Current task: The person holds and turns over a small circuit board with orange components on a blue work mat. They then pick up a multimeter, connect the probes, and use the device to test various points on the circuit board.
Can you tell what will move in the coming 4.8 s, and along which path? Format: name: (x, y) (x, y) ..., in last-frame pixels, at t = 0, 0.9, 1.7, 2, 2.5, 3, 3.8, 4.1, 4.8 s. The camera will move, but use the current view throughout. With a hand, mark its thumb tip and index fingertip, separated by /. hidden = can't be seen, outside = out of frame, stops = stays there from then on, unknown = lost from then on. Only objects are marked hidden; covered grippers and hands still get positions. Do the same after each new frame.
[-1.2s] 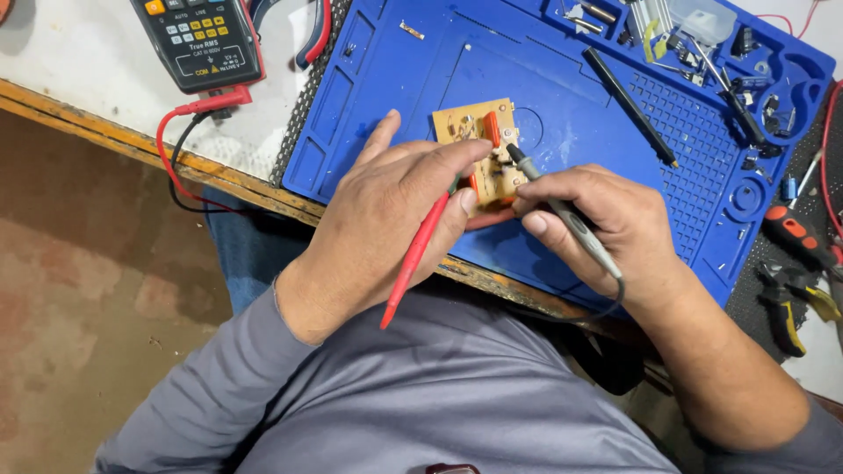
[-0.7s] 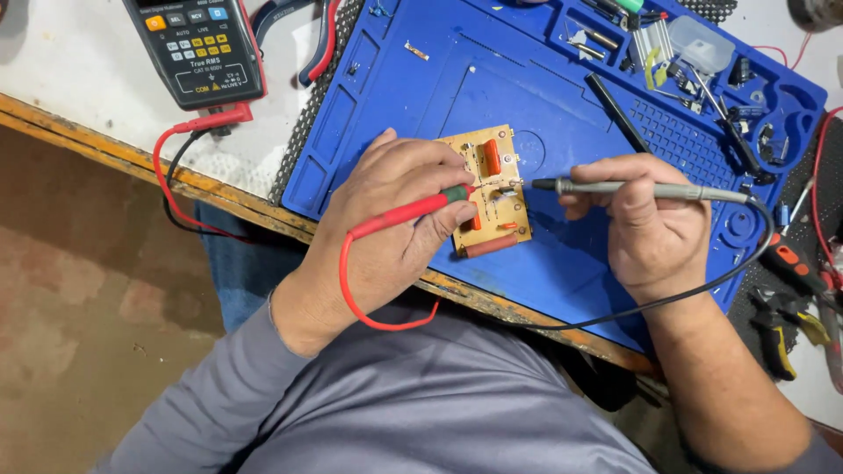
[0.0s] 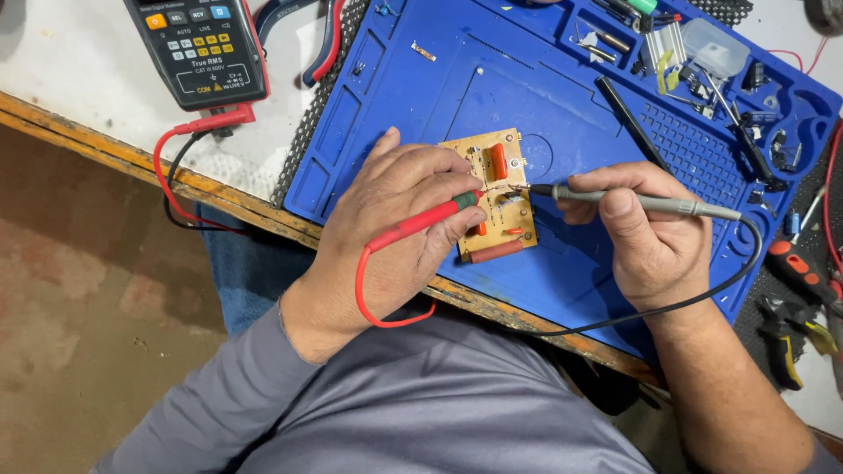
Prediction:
red multimeter probe: (427, 219) (428, 222) (428, 218) (438, 198) (498, 54) (522, 38) (530, 43) (529, 42) (547, 32)
grey multimeter probe with black lead: (630, 200) (629, 206) (629, 212) (628, 219) (631, 215) (632, 210) (629, 200) stops
left hand: (474, 226)/(475, 192) (477, 227)/(480, 193) (481, 221)/(480, 190) (510, 203)/(499, 177) (541, 111)/(497, 114) (550, 89)/(490, 98) (552, 98)/(481, 106) (552, 96)/(484, 102) (556, 99)/(508, 102)
right hand: (608, 193)/(581, 184) (605, 192)/(581, 190) (600, 197)/(575, 198) (600, 201)/(573, 199) (604, 200)/(577, 199) (604, 197)/(578, 193) (593, 195)/(579, 185) stops

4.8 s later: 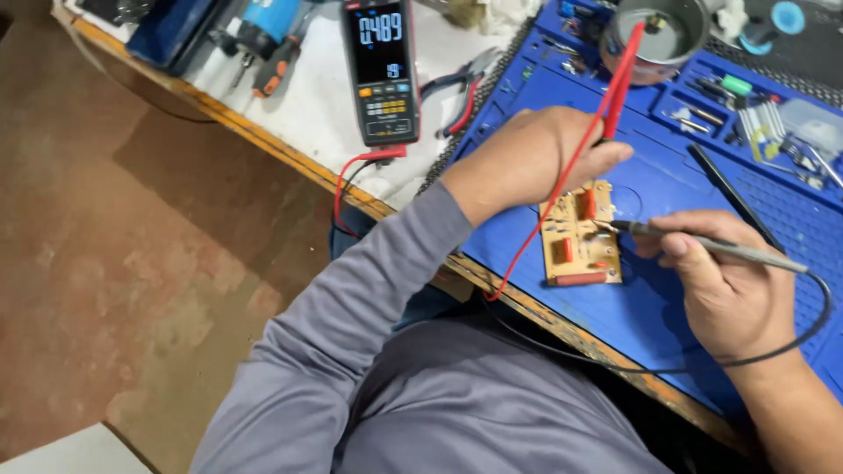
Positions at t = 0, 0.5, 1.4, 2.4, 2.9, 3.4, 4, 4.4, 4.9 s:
red multimeter probe: (618, 103) (615, 97) (574, 103) (480, 215) (486, 221) (485, 223) (491, 225) (505, 216) (511, 210)
grey multimeter probe with black lead: (705, 244) (700, 241) (715, 238) (643, 260) (643, 263) (652, 264) (648, 263) (656, 268) (658, 265)
left hand: (626, 153)/(586, 157) (620, 151)/(590, 158) (603, 129)/(572, 138) (530, 217)/(524, 203) (533, 220)/(526, 200) (531, 224)/(526, 210) stops
right hand: (668, 236)/(659, 226) (662, 230)/(655, 225) (684, 226)/(670, 226) (605, 245)/(607, 231) (608, 246)/(607, 232) (615, 244)/(616, 237) stops

